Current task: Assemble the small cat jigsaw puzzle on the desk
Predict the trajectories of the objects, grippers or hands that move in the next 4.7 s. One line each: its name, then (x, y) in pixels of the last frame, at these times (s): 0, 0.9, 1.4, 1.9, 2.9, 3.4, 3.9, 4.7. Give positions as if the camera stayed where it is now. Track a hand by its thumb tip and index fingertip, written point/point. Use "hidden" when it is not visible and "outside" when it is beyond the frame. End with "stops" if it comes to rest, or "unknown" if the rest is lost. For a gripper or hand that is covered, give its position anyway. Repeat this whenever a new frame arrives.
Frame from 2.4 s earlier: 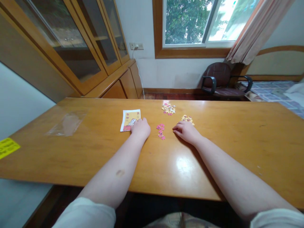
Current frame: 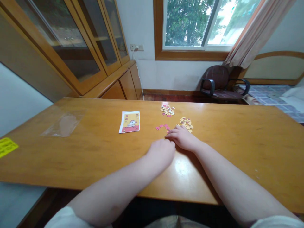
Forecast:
pink puzzle piece: hidden (168, 132) (164, 139) (162, 140) stops
pink puzzle piece: (168, 130) (168, 130) (168, 130) (168, 130) (168, 130) (168, 129) (168, 133) (165, 138)
left hand: (172, 149)/(170, 149) (179, 173)/(175, 153) stops
right hand: (170, 137)/(166, 139) (170, 137)/(166, 138) (165, 139)/(164, 139) (163, 139)/(161, 140) (162, 141)/(163, 142) (171, 131)/(168, 132) (168, 134)/(167, 134) (166, 138)/(165, 139)

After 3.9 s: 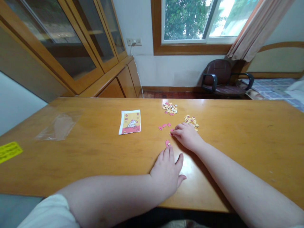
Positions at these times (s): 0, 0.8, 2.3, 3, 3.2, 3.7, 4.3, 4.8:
pink puzzle piece: (172, 133) (169, 139) (166, 139) stops
left hand: (186, 176)/(181, 154) (185, 176)/(181, 154) (185, 177)/(181, 154) (183, 168)/(174, 156) (183, 167)/(173, 156) (187, 173)/(177, 160) (189, 178)/(180, 168) (189, 177)/(180, 169)
right hand: (172, 134)/(171, 134) (171, 139)/(169, 139) (169, 138)/(165, 141) (189, 125)/(185, 126) (189, 130)/(184, 133) (194, 126)/(189, 128) (183, 135)/(183, 134) (190, 128)/(188, 130)

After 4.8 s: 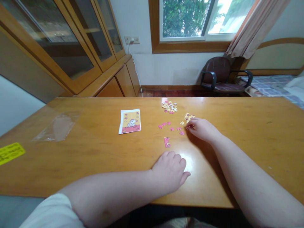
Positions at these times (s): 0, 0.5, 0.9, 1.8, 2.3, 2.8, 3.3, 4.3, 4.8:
pink puzzle piece: (161, 127) (161, 127) (161, 127) (161, 126) (169, 133) (178, 140) (181, 142) stops
left hand: (189, 175)/(180, 166) (188, 175)/(178, 170) (188, 176)/(177, 170) (167, 138)/(162, 127) (173, 141)/(175, 135) (188, 177)/(182, 176) (181, 161)/(179, 148) (182, 159)/(181, 144) (183, 159)/(181, 145)
right hand: (190, 127)/(188, 129) (192, 126)/(189, 126) (185, 133)/(182, 134) (177, 127)/(175, 126) (176, 132)/(174, 132) (177, 141)/(179, 140) (183, 143)/(183, 143) (181, 133)/(180, 134) (181, 135)/(180, 135)

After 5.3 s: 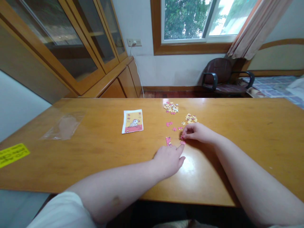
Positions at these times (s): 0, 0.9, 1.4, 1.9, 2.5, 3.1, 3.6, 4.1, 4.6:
pink puzzle piece: (181, 129) (181, 129) (181, 128) (181, 128) (182, 132) (181, 135) stops
right hand: (182, 137)/(184, 137) (184, 138)/(183, 139) (186, 130)/(183, 130) (183, 129)/(179, 129) (184, 131)/(181, 132) (182, 135)/(181, 135) (182, 135)/(181, 137) (182, 135)/(181, 136) (179, 130)/(175, 129)

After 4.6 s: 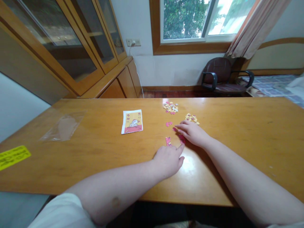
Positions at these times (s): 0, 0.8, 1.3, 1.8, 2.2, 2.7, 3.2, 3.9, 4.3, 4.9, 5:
pink puzzle piece: (175, 129) (179, 128) (181, 130) (182, 131) (183, 131) (183, 132) (180, 139) stops
left hand: (183, 159)/(182, 144) (183, 158)/(181, 142) (186, 163)/(184, 154) (186, 164)/(184, 154) (186, 164)/(184, 154) (185, 163)/(183, 153) (185, 163)/(183, 151) (181, 156)/(178, 147) (179, 154)/(177, 145) stops
right hand: (178, 130)/(175, 129) (183, 127)/(179, 129) (182, 129)/(180, 131) (183, 131)/(182, 132) (184, 132)/(184, 133) (183, 133)/(182, 133) (181, 141)/(180, 140) (184, 141)/(182, 139) stops

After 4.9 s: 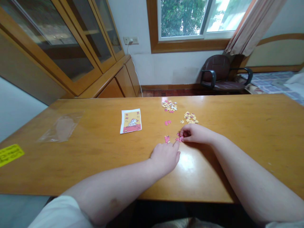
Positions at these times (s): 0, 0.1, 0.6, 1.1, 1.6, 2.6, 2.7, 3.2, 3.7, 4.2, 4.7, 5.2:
pink puzzle piece: (169, 122) (169, 122) (169, 122) (169, 122) (170, 122) (171, 134) (171, 135) (170, 139) stops
pink puzzle piece: (166, 124) (166, 124) (166, 124) (166, 124) (166, 124) (166, 124) (166, 124) (166, 124) (166, 124) (165, 124) (172, 128) (169, 129)
left hand: (178, 153)/(176, 144) (178, 153)/(176, 144) (178, 153)/(176, 144) (178, 150)/(175, 144) (164, 132)/(162, 130) (167, 140)/(166, 135) (166, 138)/(165, 135) (167, 137)/(165, 135) (167, 137)/(165, 134) (165, 132)/(164, 128) (169, 136)/(172, 129) (170, 142)/(167, 133)
right hand: (183, 140)/(182, 139) (183, 140)/(182, 139) (182, 140)/(182, 139) (181, 139)/(183, 140) (174, 131)/(171, 122) (173, 134)/(171, 134) (173, 136)/(171, 136) (171, 140)/(169, 140) (171, 141)/(170, 142) (172, 135)/(172, 136) (173, 129)/(176, 129) (171, 130)/(170, 128)

